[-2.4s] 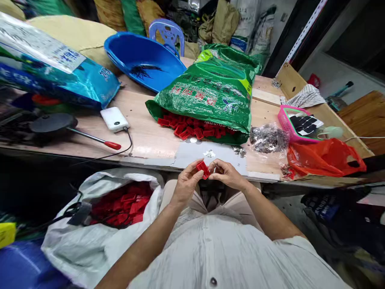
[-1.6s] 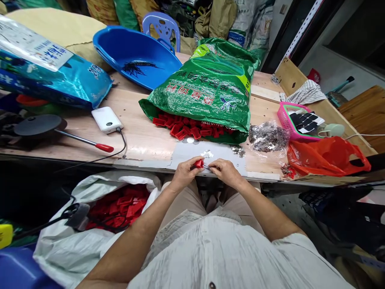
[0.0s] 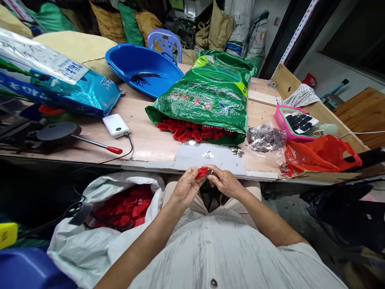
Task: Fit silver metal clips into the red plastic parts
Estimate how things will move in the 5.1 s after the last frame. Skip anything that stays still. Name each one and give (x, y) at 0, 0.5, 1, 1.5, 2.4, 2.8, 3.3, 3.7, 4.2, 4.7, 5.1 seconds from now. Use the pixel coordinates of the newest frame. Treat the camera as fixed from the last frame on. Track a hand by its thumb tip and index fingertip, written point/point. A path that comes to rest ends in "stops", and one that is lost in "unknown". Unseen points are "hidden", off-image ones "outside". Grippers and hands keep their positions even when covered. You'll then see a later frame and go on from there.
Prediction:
red plastic part: (202, 173) (203, 175) (143, 188) hidden hidden hidden hidden hidden hidden hidden hidden
red plastic part: hidden hidden hidden (196, 136) (198, 176) (197, 177) (197, 180) (198, 181) (197, 180) (198, 181) (194, 184)
left hand: (198, 167)/(198, 172) (199, 169)/(202, 171) (152, 184)/(150, 185) (171, 184)/(168, 178) (200, 178)/(198, 171) (198, 179)/(197, 171) (198, 182)/(196, 174) (199, 182)/(197, 175) (199, 181)/(196, 175) (201, 182)/(198, 176) (196, 186)/(193, 179)
right hand: (209, 177)/(202, 168) (210, 173)/(204, 171) (213, 158)/(210, 154) (200, 141)/(197, 139) (241, 159)/(240, 157) (241, 158)/(237, 156) (239, 153)/(234, 149) (231, 155)/(230, 154) (250, 155)/(249, 154) (294, 155)/(292, 155) (244, 159)/(241, 157)

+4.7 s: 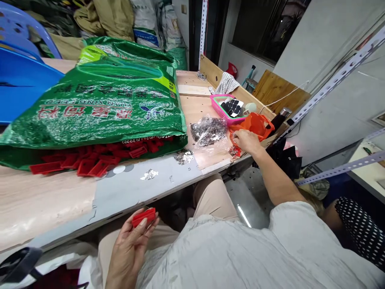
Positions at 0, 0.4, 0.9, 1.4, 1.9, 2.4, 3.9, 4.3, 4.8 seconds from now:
red plastic part: (144, 217) (141, 223) (138, 228) (138, 228) (139, 228) (144, 217) (164, 173) stops
left hand: (147, 217)/(144, 210) (144, 224)/(139, 216) (140, 229)/(137, 220) (140, 231)/(137, 221) (140, 231)/(137, 221) (141, 214)/(140, 214) (162, 165)/(166, 165) (165, 164)/(166, 167) (168, 164)/(169, 167)
right hand: (235, 139)/(234, 140) (195, 162)/(191, 160) (181, 166)/(178, 166) (178, 160)/(178, 158) (178, 160)/(173, 158) (178, 164)/(175, 163) (180, 163)/(178, 163) (180, 160)/(179, 162) (175, 159)/(173, 158)

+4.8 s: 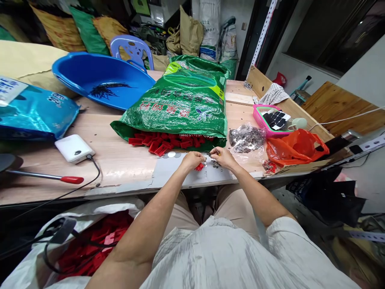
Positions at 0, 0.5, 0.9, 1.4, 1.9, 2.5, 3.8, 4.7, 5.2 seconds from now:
red plastic part: (200, 166) (201, 166) (202, 166) (202, 168) (198, 174) hidden (190, 177) (186, 178) (185, 178)
left hand: (206, 159)/(205, 162) (206, 157)/(205, 159) (207, 158)/(207, 157) (205, 159)/(206, 160) (198, 165)/(200, 166) (199, 165)/(199, 165) (193, 172)/(193, 173) (194, 173)/(191, 175) (194, 174)/(191, 176)
right hand: (212, 156)/(211, 155) (212, 156)/(209, 156) (210, 157)/(210, 155) (215, 155)/(214, 153) (213, 166)/(209, 162) (211, 160)/(210, 160) (204, 165)/(202, 164) (243, 156)/(241, 158) (273, 156)/(270, 157)

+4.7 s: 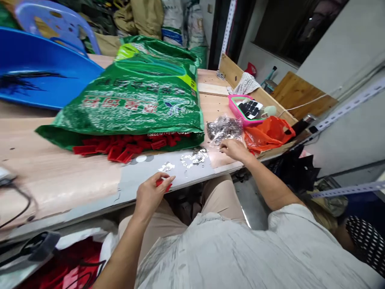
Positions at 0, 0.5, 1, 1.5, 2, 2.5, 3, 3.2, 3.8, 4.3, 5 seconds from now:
right hand: (223, 150)/(221, 152) (250, 146)/(248, 147) (214, 161)/(212, 160) (203, 164)/(201, 164) (207, 161)/(204, 162) (201, 163)/(201, 164) (209, 168)/(202, 167) (211, 162)/(206, 159) (205, 154)/(200, 153) (200, 153)/(197, 154) (198, 154)/(196, 155)

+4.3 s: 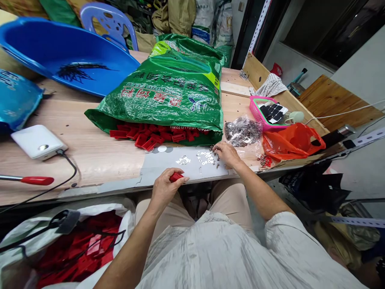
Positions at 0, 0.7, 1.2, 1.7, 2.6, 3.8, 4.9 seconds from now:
right hand: (216, 151)/(212, 151) (213, 151)/(211, 153) (214, 152)/(212, 152) (214, 152)/(212, 151) (215, 155)/(213, 154) (266, 155)/(264, 153) (247, 151)/(246, 147)

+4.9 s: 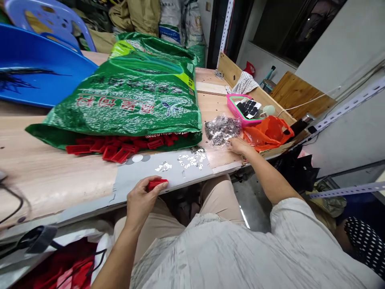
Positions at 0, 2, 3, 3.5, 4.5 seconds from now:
red plastic part: (157, 184) (159, 188) (163, 196) (168, 198) (157, 204)
silver metal clip: hidden (193, 164) (169, 186) (174, 187) hidden
left hand: (165, 181)/(161, 179) (165, 190)/(157, 185) (167, 196)/(163, 191) (170, 198)/(168, 195) (162, 209)/(152, 203)
right hand: (229, 148)/(228, 145) (195, 163)/(194, 164) (174, 187)/(170, 191) (174, 191)/(178, 185) (164, 197)/(167, 189)

